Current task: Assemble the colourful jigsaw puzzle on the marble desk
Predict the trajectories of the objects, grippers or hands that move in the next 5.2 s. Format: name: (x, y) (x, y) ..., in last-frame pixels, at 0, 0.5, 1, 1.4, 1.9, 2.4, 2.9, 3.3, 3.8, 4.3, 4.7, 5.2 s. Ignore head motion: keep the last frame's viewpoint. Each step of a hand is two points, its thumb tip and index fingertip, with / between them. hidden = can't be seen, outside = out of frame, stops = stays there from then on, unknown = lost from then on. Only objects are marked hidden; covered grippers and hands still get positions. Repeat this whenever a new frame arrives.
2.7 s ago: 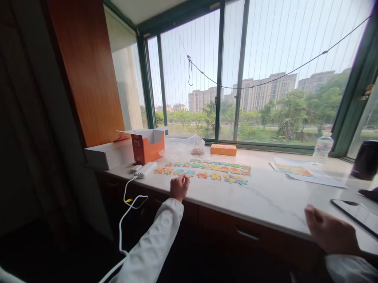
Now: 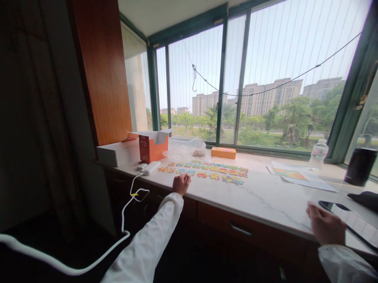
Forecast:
left hand: (189, 176)/(190, 183) (194, 168)/(196, 174) (197, 160)/(195, 160) (197, 162)/(194, 161) (197, 162)/(192, 159) (196, 162)/(193, 159) (194, 163)/(195, 163) stops
right hand: (307, 204)/(308, 216) (265, 195)/(272, 210) (229, 170)/(231, 178) (217, 160)/(221, 166) (210, 157)/(210, 161) (210, 161)/(211, 165) (203, 164)/(202, 167) (199, 164)/(200, 168) (199, 164)/(199, 167) (199, 164)/(199, 166) (200, 163)/(200, 166) (216, 155)/(216, 157)

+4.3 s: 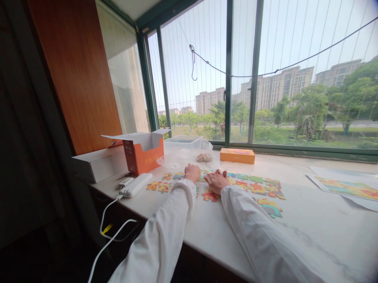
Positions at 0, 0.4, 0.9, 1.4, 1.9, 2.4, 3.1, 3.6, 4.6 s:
yellow jigsaw piece: (229, 198) (229, 198) (229, 198) (229, 198) (229, 198) (229, 198) (231, 199) (235, 198) (251, 203)
left hand: (200, 174)/(199, 173) (200, 174)/(199, 173) (199, 171)/(200, 170) (200, 170)/(201, 167) (216, 169)/(216, 169) (236, 204)/(235, 189) (234, 205)/(233, 193) (235, 203)/(235, 190) (248, 210)/(246, 196)
right hand: (205, 177)/(205, 178) (206, 175)/(206, 178) (230, 164)/(230, 165) (279, 180)/(278, 181) (271, 192)/(270, 186) (260, 210)/(252, 194) (250, 206)/(247, 198) (257, 206)/(252, 191) (265, 208)/(252, 196)

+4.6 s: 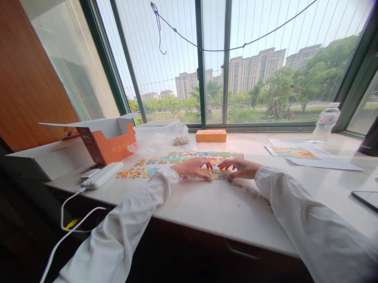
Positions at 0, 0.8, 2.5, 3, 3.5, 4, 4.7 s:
yellow jigsaw piece: (211, 175) (198, 174) stops
green jigsaw piece: hidden hidden (171, 149) (198, 146) (239, 159) (244, 175) (245, 177)
left hand: (212, 181)/(213, 171) (176, 153)/(174, 149) unknown
right hand: (226, 178)/(217, 170) (222, 165)/(221, 164) (172, 152)/(175, 146) (200, 146)/(204, 143) (243, 161)/(243, 159) (246, 175)/(248, 172) (243, 169)/(245, 168)

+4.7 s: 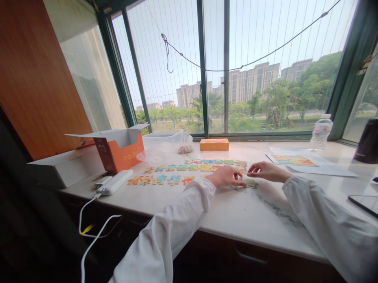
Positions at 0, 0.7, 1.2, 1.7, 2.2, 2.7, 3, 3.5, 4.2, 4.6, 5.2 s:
green, teal and red jigsaw piece: (191, 161) (191, 161) (188, 163) (186, 164) (183, 155) (213, 153) (246, 165) (269, 179) (264, 183) stops
left hand: (248, 186)/(244, 179) (189, 161)/(187, 158) (189, 162)/(186, 159) (189, 163)/(187, 159) (185, 155)/(186, 153) (215, 150)/(215, 147) (241, 169)/(239, 164) (249, 184)/(251, 180) (248, 185)/(251, 185) (248, 185)/(252, 185) (239, 182)/(241, 174)
right hand: (247, 175)/(249, 175) (246, 167)/(248, 170) (204, 165)/(205, 165) (189, 165)/(193, 162) (190, 158)/(192, 155) (219, 151)/(222, 149) (253, 163)/(248, 162) (264, 176)/(263, 177) (260, 182)/(261, 179) (259, 182)/(260, 179) (256, 173)/(258, 174)

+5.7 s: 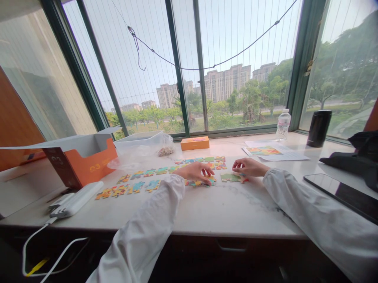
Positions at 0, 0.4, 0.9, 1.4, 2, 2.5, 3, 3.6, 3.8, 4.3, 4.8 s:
teal and pink jigsaw piece: (181, 162) (179, 163) (178, 165) (176, 166) (177, 157) (213, 158) (253, 173) (252, 177) stops
left hand: (212, 186)/(214, 177) (188, 159)/(190, 157) (178, 164)/(178, 163) (178, 165)/(176, 162) (179, 158)/(177, 153) (206, 161)/(210, 154) (224, 179)/(231, 178) (225, 183)/(231, 182) (225, 183)/(231, 182) (225, 182)/(230, 182) (223, 180)/(226, 174)
right hand: (232, 170)/(234, 171) (232, 167)/(234, 169) (212, 166)/(212, 167) (182, 163)/(183, 162) (183, 155)/(186, 154) (217, 154)/(218, 152) (253, 169)/(251, 168) (250, 175)/(252, 172) (250, 176)/(253, 173) (247, 176)/(251, 173) (251, 173)/(253, 170)

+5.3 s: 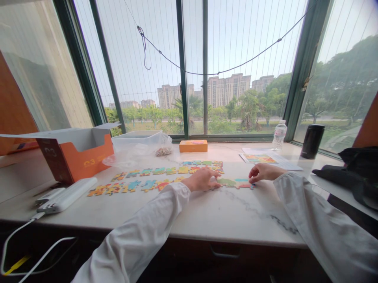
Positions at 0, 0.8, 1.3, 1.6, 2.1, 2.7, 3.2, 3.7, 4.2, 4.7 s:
blue jigsaw piece: (187, 164) (187, 164) (186, 165) (187, 165) (191, 152) (249, 168) (261, 182) stops
left hand: (220, 187)/(221, 179) (182, 166)/(183, 165) (182, 168)/(183, 166) (184, 167)/(183, 164) (185, 159)/(186, 147) (210, 171)/(219, 167) (222, 185)/(229, 183) (222, 186)/(229, 187) (222, 185)/(227, 186) (221, 185)/(226, 185)
right hand: (250, 183)/(251, 180) (221, 171)/(223, 172) (188, 165)/(191, 162) (187, 167)/(191, 162) (192, 151)/(197, 150) (251, 164)/(245, 163) (261, 177)/(257, 177) (257, 180)/(257, 179) stops

